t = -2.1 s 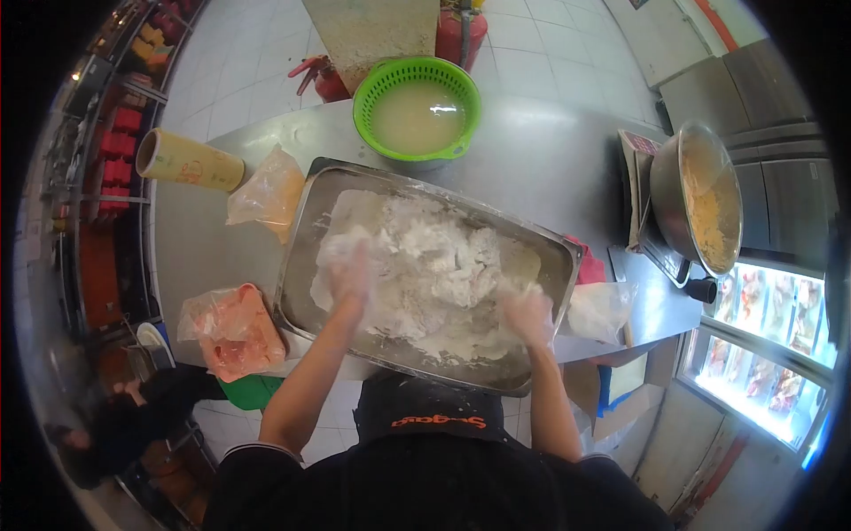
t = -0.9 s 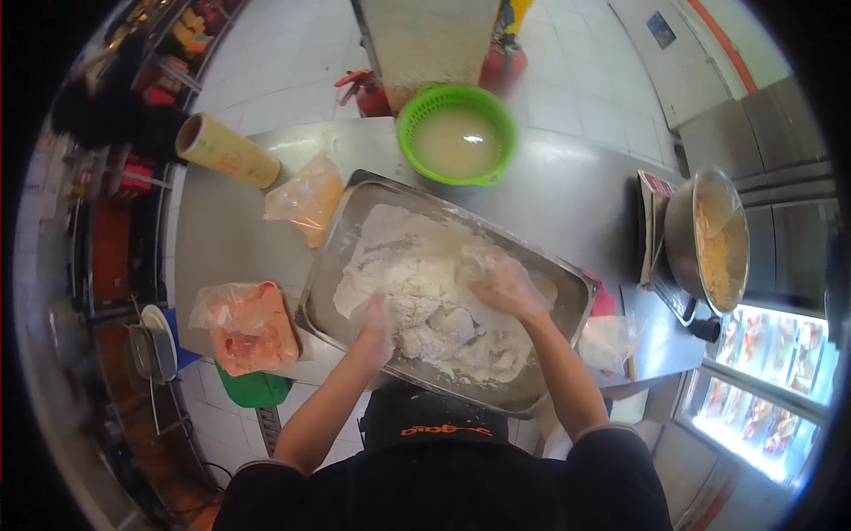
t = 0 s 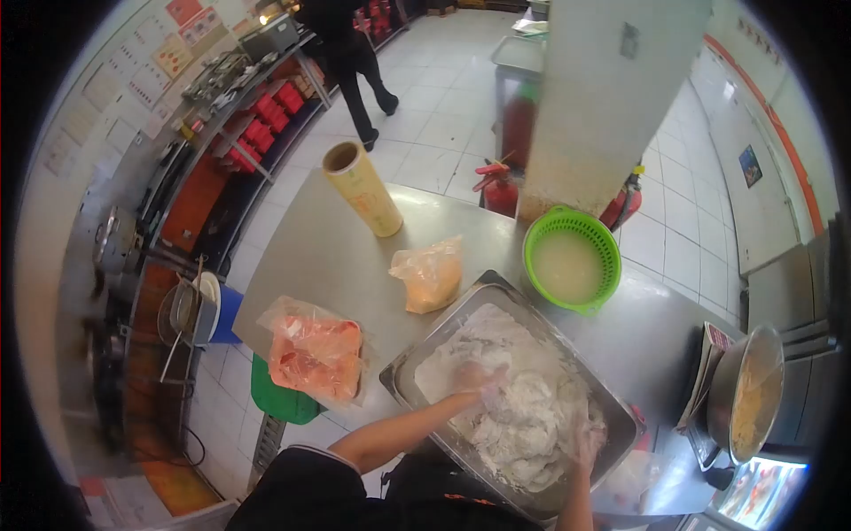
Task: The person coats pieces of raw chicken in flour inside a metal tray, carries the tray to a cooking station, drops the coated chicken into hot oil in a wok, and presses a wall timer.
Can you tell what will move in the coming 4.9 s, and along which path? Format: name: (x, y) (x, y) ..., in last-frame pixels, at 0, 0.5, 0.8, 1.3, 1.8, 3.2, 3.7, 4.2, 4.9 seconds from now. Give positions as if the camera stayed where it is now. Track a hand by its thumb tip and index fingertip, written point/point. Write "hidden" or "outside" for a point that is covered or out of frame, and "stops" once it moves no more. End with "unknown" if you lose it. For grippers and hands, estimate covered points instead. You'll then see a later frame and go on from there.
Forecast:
heap of floured chicken pieces: (523, 419) (516, 424) (529, 413) (514, 414) (524, 433) (521, 403) (525, 403) (512, 401) (540, 408)
left hand: (506, 378)/(488, 389) (520, 379)/(529, 384) (493, 360)/(500, 357) (509, 350)/(514, 352) (482, 403)/(479, 406) (493, 365)/(485, 347) (495, 378)/(495, 374) (494, 386)/(496, 392) (508, 387)/(496, 377)
right hand: (575, 414)/(588, 415) (550, 400)/(537, 402) (588, 411)/(582, 405) (527, 370)/(519, 366) (554, 461)/(559, 448) (591, 389)/(587, 392) (548, 440)/(548, 413) (546, 410)/(553, 399) (574, 423)/(576, 420)

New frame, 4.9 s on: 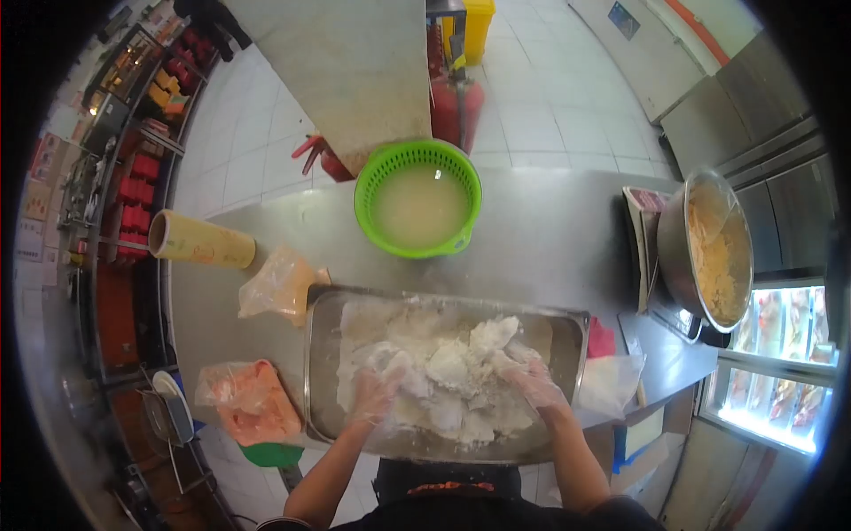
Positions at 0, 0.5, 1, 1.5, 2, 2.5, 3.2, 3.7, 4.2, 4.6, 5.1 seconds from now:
heap of floured chicken pieces: (455, 372) (442, 372) (446, 402) (449, 392) (439, 398) (446, 372) (433, 372) (442, 375) (434, 368) (434, 369) (441, 358)
left hand: (403, 371)/(393, 360) (404, 320)/(410, 313) (385, 418)/(367, 405) (422, 397)/(423, 389) (415, 412)/(407, 401) (398, 339)/(386, 324) (412, 353)/(420, 342) (376, 386)/(369, 376) (417, 394)/(420, 376) (406, 394)/(410, 381) (387, 326)/(383, 319)
right hand: (499, 374)/(510, 360) (443, 331)/(438, 325) (504, 418)/(515, 393) (495, 397)/(481, 393) (493, 407)/(494, 392) (502, 342)/(511, 336) (454, 335)/(449, 343) (519, 382)/(525, 358) (462, 363)/(453, 361) (472, 387)/(480, 372) (487, 311)/(492, 309)

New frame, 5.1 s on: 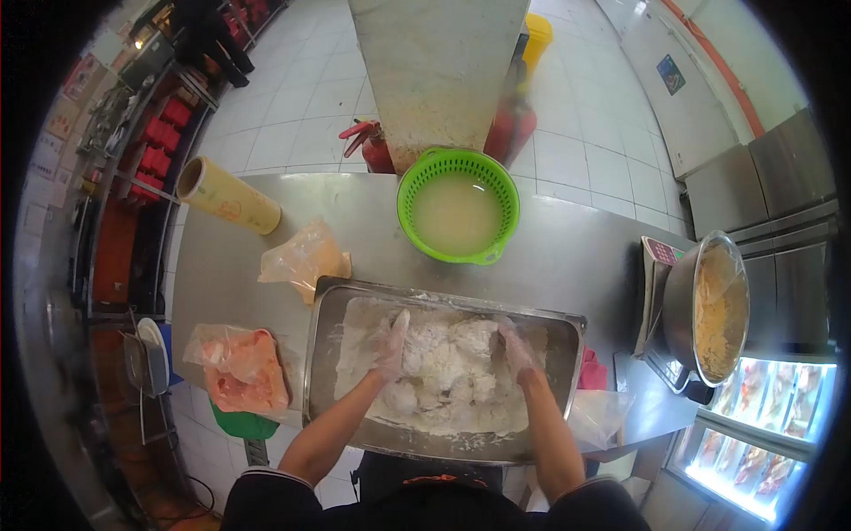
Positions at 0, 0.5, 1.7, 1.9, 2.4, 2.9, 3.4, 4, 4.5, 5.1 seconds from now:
heap of floured chicken pieces: (448, 361) (431, 385) (440, 372) (437, 368) (441, 366) (421, 379) (435, 384) (444, 372) (435, 366) (427, 370)
left hand: (404, 321)/(398, 313) (402, 346)/(412, 348) (408, 377)/(419, 379) (407, 386)/(399, 367) (403, 336)/(384, 327) (388, 374)/(396, 355) (376, 389)/(363, 375) (416, 378)/(424, 383) (385, 346)/(377, 328) (402, 364)/(409, 351)
right hand: (503, 325)/(505, 324) (421, 374)/(422, 358) (482, 381)/(477, 374) (493, 394)/(507, 379) (501, 340)/(492, 334) (441, 395)/(445, 366) (511, 383)/(530, 382) (479, 393)/(467, 389) (519, 344)/(520, 336) (465, 384)/(462, 366)

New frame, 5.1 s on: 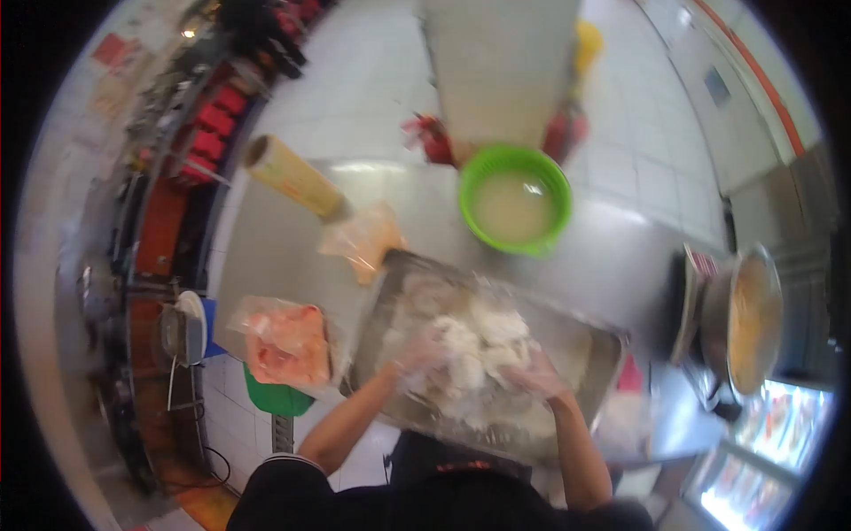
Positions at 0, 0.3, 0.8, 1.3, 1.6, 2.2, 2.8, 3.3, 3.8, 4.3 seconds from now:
heap of floured chicken pieces: (475, 352) (476, 365) (470, 360) (471, 380) (478, 378) (491, 357) (490, 353) (478, 376) (486, 384) (488, 370)
left hand: (451, 343)/(459, 333) (412, 343)/(405, 332) (431, 292)/(441, 292) (407, 363)/(407, 356) (408, 342)/(407, 344) (469, 363)/(470, 352) (444, 297)/(443, 287) (448, 356)/(449, 347) (425, 363)/(414, 364) (459, 356)/(467, 352)
right hand: (510, 368)/(508, 352) (547, 369)/(555, 353) (457, 320)/(453, 314) (508, 442)/(502, 413) (555, 405)/(563, 409) (522, 377)/(519, 376) (539, 307)/(536, 299) (496, 401)/(493, 371) (561, 379)/(562, 380) (519, 369)/(508, 371)

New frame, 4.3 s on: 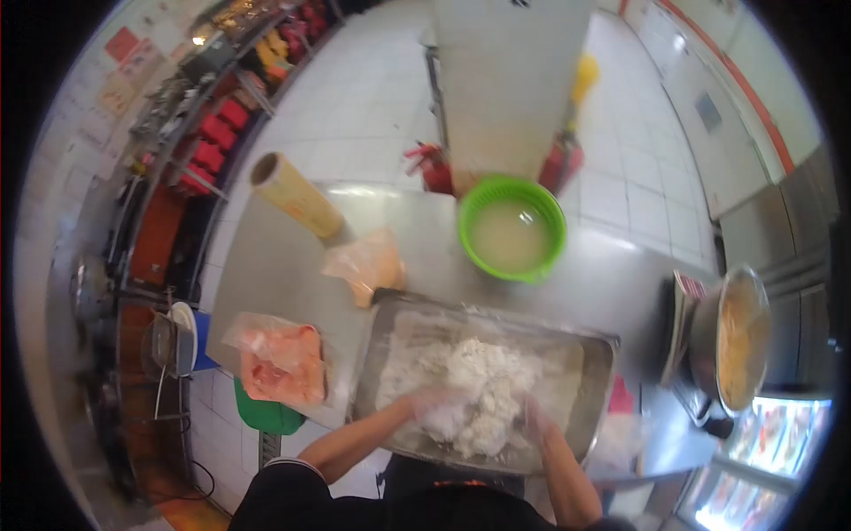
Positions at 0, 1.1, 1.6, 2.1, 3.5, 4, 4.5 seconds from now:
heap of floured chicken pieces: (483, 392) (489, 387) (471, 395) (477, 386) (460, 402) (460, 402) (468, 403)
left hand: (455, 377)/(463, 374) (481, 339)/(498, 345) (403, 386)/(413, 388) (456, 395)/(454, 393) (483, 448)/(483, 430) (478, 474)/(491, 458) (429, 373)/(420, 374)
right hand: (513, 391)/(502, 393) (519, 355)/(523, 354) (539, 397)/(542, 402) (511, 391)/(495, 391) (491, 414)/(538, 376) (514, 384)/(532, 364) (520, 390)/(522, 388)

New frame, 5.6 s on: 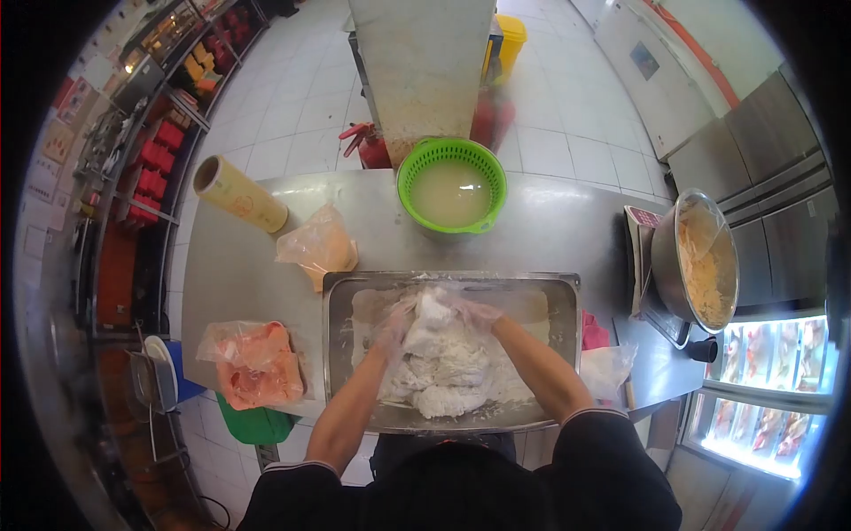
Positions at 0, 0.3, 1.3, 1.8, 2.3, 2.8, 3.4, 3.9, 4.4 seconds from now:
rectangular metal tray: (452, 352) (452, 352) (452, 352) (452, 352) (452, 352) (452, 352) (421, 403) (262, 482) (203, 519)
heap of floured chicken pieces: (441, 356) (433, 365) (444, 347) (444, 349) (427, 361) (428, 391) (401, 443) (255, 530) outside
left hand: (420, 301)/(426, 298) (389, 359)/(390, 349) (402, 334)/(406, 320) (397, 297)/(395, 296) (406, 353)/(405, 338) (393, 410)/(385, 378) (335, 474)/(327, 469) outside outside
right hand: (443, 308)/(440, 299) (472, 390)/(462, 360) (471, 359)/(463, 354) (508, 302)/(511, 293) (452, 358)/(456, 337) (469, 406)/(481, 379) (525, 359)/(538, 355) (254, 466)/(266, 452) (164, 483)/(164, 469)

